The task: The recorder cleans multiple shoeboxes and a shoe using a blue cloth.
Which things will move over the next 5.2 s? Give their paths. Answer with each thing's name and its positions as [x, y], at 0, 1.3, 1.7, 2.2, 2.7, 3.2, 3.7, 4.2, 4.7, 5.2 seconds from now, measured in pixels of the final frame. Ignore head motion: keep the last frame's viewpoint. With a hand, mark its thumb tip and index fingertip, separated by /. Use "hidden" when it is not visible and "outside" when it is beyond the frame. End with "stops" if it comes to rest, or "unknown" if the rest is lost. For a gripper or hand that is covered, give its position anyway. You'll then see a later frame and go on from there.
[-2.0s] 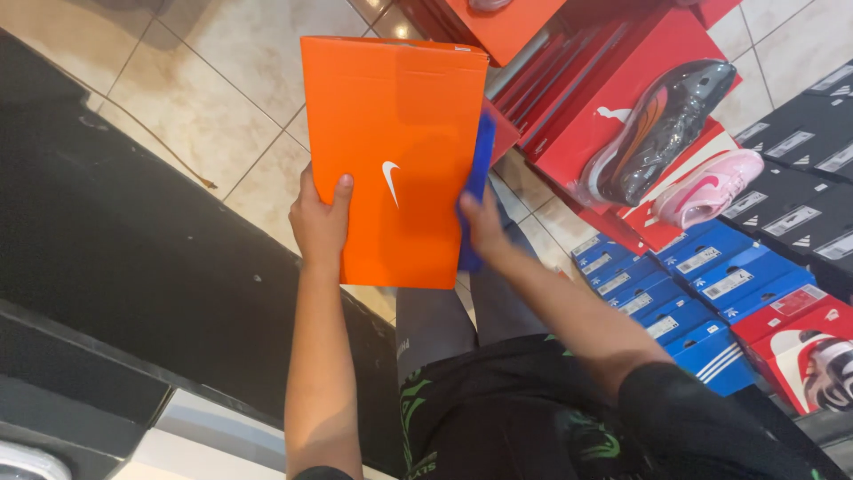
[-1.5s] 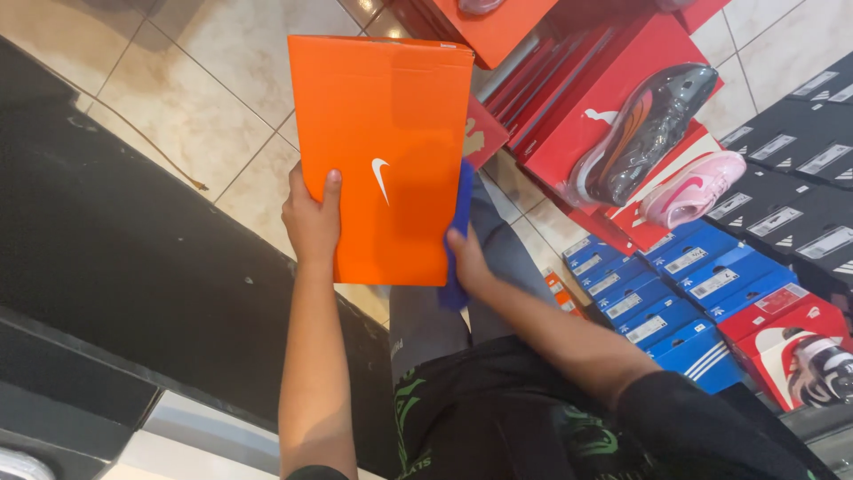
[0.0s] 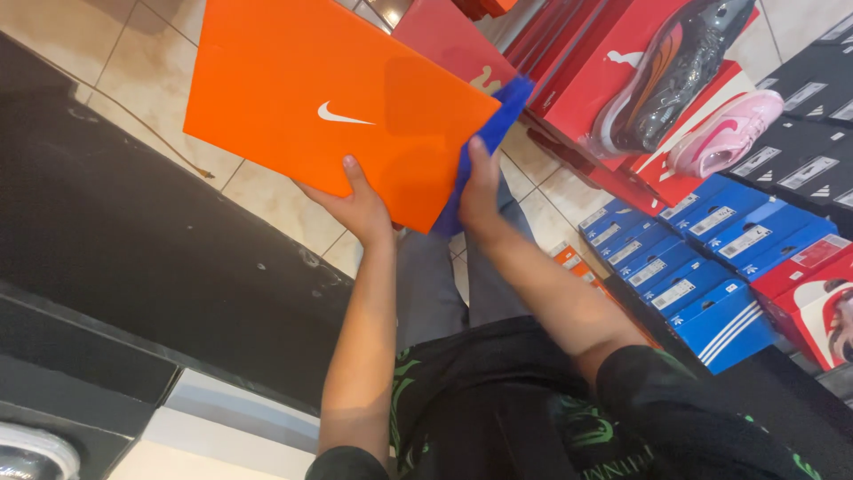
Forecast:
orange Nike shoebox: [344, 104] [349, 98] [361, 93] [404, 103] [376, 108] stops
blue cloth: [482, 147] [422, 234] [495, 176] [547, 77] [454, 149] [473, 97] [419, 198] [388, 258] [468, 139] [428, 225]
left hand: [358, 148]/[289, 163] [254, 79]/[159, 33] [254, 135]/[246, 160] [369, 209]/[354, 240] [316, 42]/[299, 62] [313, 39]/[291, 60] [309, 34]/[291, 64] [308, 31]/[291, 53] [318, 37]/[296, 53] [302, 39]/[281, 56]
right hand: [471, 134]/[475, 113] [433, 204]/[443, 177] [497, 147]/[505, 111] [562, 24]/[564, 3] [444, 158]/[455, 126] [503, 30]/[502, 19] [427, 151]/[433, 125] [391, 220]/[403, 193] [496, 53]/[468, 31] [443, 187]/[440, 172]

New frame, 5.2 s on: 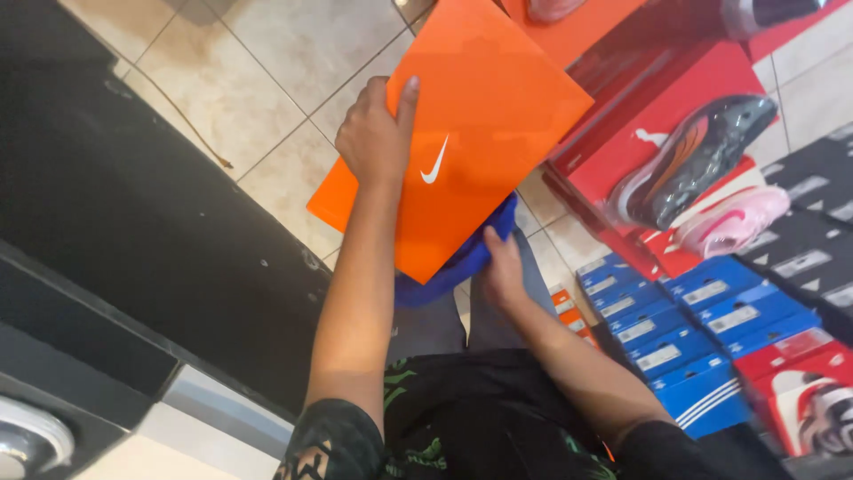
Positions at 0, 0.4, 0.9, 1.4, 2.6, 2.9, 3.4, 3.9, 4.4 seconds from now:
orange Nike shoebox: [450, 147] [402, 184] [303, 139] [313, 137] [300, 123] [320, 117] [315, 131] [313, 124] [339, 124]
blue cloth: [467, 260] [488, 262] [242, 86] [228, 115] [247, 18] [253, 63] outside outside [246, 108]
left hand: [412, 83]/[384, 90] [295, 186]/[295, 151] [168, 214]/[157, 195] [173, 181]/[152, 170] [170, 174]/[148, 163] [189, 172]/[163, 161] [182, 170]/[154, 160] [182, 169]/[156, 158] [195, 179]/[173, 169]
right hand: [490, 230]/[486, 215] [491, 276]/[471, 240] [258, 128]/[242, 64] [236, 192]/[222, 149] [233, 100]/[205, 23] [239, 136]/[194, 53] [268, 52]/outside [266, 21]/outside [243, 167]/[189, 104]

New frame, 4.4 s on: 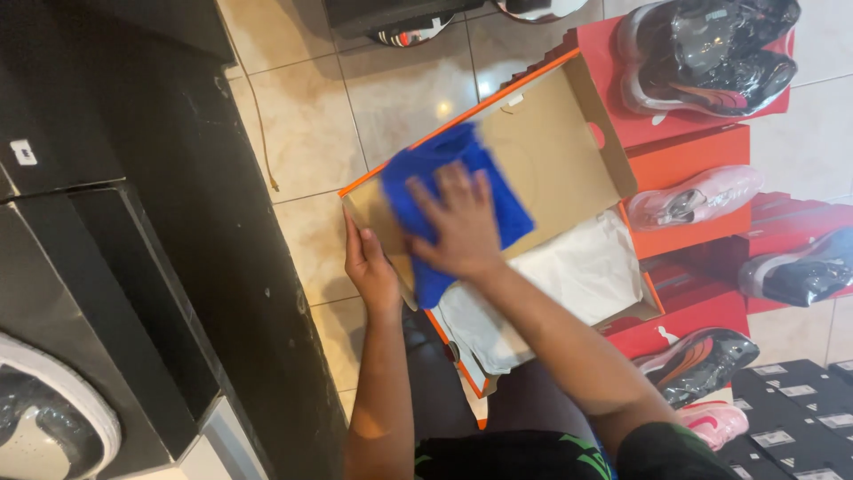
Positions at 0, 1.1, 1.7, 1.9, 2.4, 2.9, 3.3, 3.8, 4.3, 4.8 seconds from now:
orange Nike shoebox: [513, 253] [515, 267] [515, 266] [529, 261] [540, 286] [627, 359] [636, 399] outside outside outside
blue cloth: [450, 207] [431, 230] [433, 226] [423, 238] [608, 388] [581, 444] [558, 451] outside outside outside
left hand: [365, 232]/[345, 211] [363, 239]/[348, 216] [358, 240]/[341, 220] [355, 247]/[336, 223] [305, 333]/[366, 268] [547, 328]/[549, 271] [570, 366]/[563, 314] outside/[755, 475] outside [534, 457]/[536, 440]
right hand: [411, 242]/[411, 183] [387, 269]/[384, 213] [396, 270]/[391, 213] [419, 282]/[398, 245] [619, 331]/[604, 296] [584, 404]/[561, 368] [570, 413]/[556, 377] outside outside outside/[476, 467]

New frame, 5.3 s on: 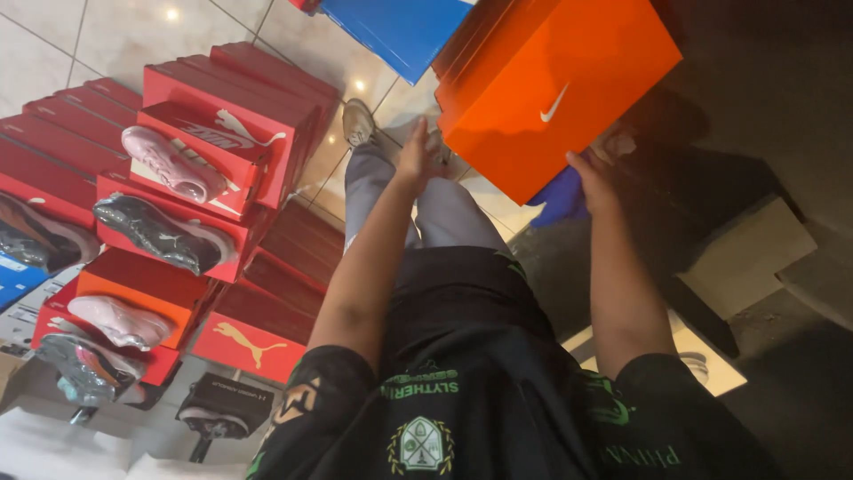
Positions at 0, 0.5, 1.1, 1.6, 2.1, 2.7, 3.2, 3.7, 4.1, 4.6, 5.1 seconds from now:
orange Nike shoebox: [560, 93] [561, 104] [652, 148] [652, 148] [652, 148] [652, 148] [652, 148] [652, 148] [652, 148] hidden hidden
blue cloth: [560, 197] [564, 201] [630, 226] [482, 308] [402, 283] [376, 210] [313, 291] outside outside outside outside
pink sneaker with dark pink swoosh: [173, 164] [173, 164] [173, 164] [173, 164] [173, 164] [268, 228] [214, 317] [159, 471] outside outside outside
left hand: [423, 115]/[416, 122] [448, 130]/[460, 138] [439, 161]/[437, 162] [341, 310]/[342, 292] [347, 282]/[349, 274] [307, 222]/[276, 233] [255, 331]/[229, 306] outside/[143, 471] outside outside outside
right hand: [568, 144]/[577, 132] [557, 150]/[572, 139] [612, 182]/[624, 168] [461, 301]/[435, 261] [351, 265]/[352, 245] [377, 212]/[369, 185] [274, 269]/[262, 256] outside outside outside outside

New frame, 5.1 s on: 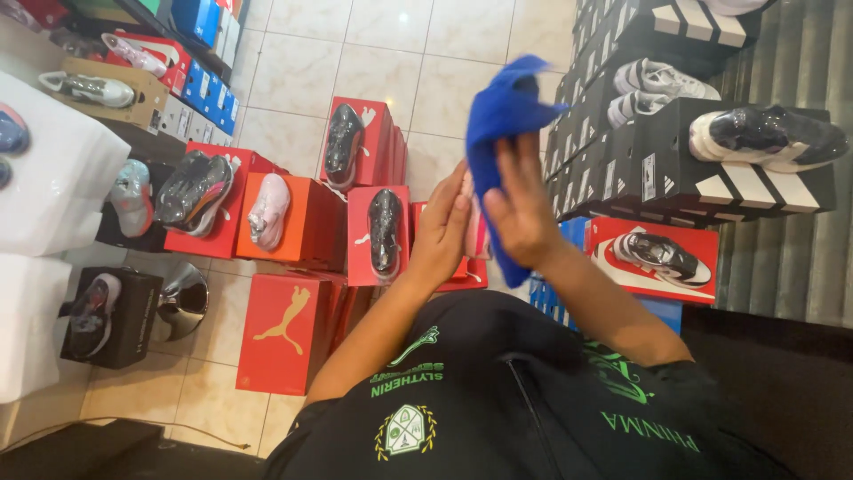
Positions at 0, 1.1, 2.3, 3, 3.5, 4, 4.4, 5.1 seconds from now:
blue cloth: [504, 140] [495, 151] [504, 170] [482, 205] [533, 198] [547, 155] [548, 170] [514, 184]
pink sneaker with dark pink swoosh: [472, 200] [458, 192] hidden [474, 146] [500, 162] [510, 179] [510, 199] [483, 181]
left hand: [463, 198]/[468, 160] [453, 220]/[455, 181] [456, 217]/[467, 185] [429, 191]/[424, 162] [449, 192]/[453, 160] [465, 186]/[473, 159] [496, 213]/[471, 150] [478, 219]/[462, 175]
right hand: [491, 193]/[500, 143] [473, 178]/[504, 118] [471, 228]/[478, 180] [485, 272]/[516, 210] [534, 227]/[514, 213] [570, 154]/[541, 142] [558, 135]/[536, 108] [506, 202]/[507, 173]

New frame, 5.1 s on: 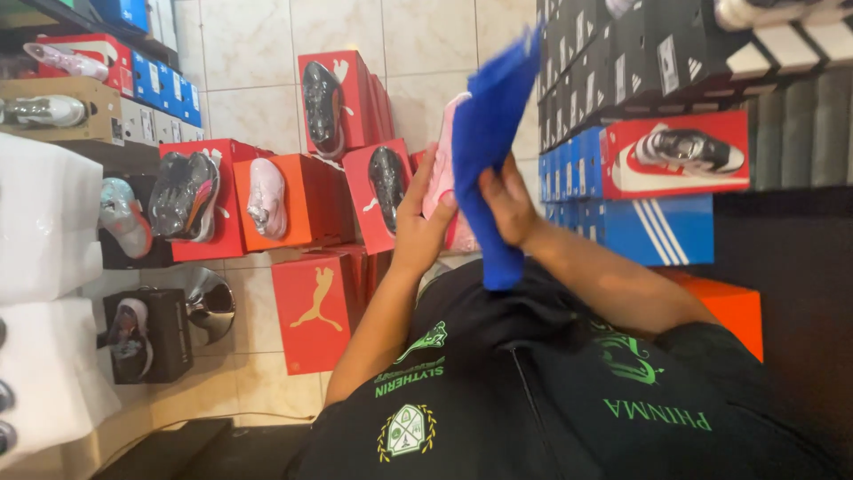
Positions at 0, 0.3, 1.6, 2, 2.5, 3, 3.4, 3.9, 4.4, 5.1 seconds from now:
blue cloth: [488, 147] [465, 166] [641, 237] [599, 230] [576, 182] [559, 167] [560, 166] [641, 104] [588, 86] [591, 63]
pink sneaker with dark pink swoosh: [446, 167] [444, 108] [674, 163] [673, 138] [683, 159] stops
small red Nike shoebox: hidden hidden [514, 133] [514, 133] [523, 128] [534, 140] [532, 130] [547, 107] [573, 105] [582, 113]
left hand: [454, 194]/[429, 148] [439, 161]/[416, 125] [633, 193]/[657, 170] [629, 172]/[638, 148] [515, 160]/[505, 150] [526, 173]/[502, 168] [516, 152]/[503, 156] [525, 131]/[500, 101] [543, 122]/[522, 88] [551, 130]/[530, 92]
right hand: [483, 169]/[478, 135] [479, 209]/[476, 163] [666, 230]/[634, 217] [623, 222]/[602, 225] [586, 160]/[580, 163] [555, 159]/[554, 157] [562, 153]/[558, 153] [678, 100]/[659, 85] [560, 139]/[558, 102] [547, 79]/[557, 26]

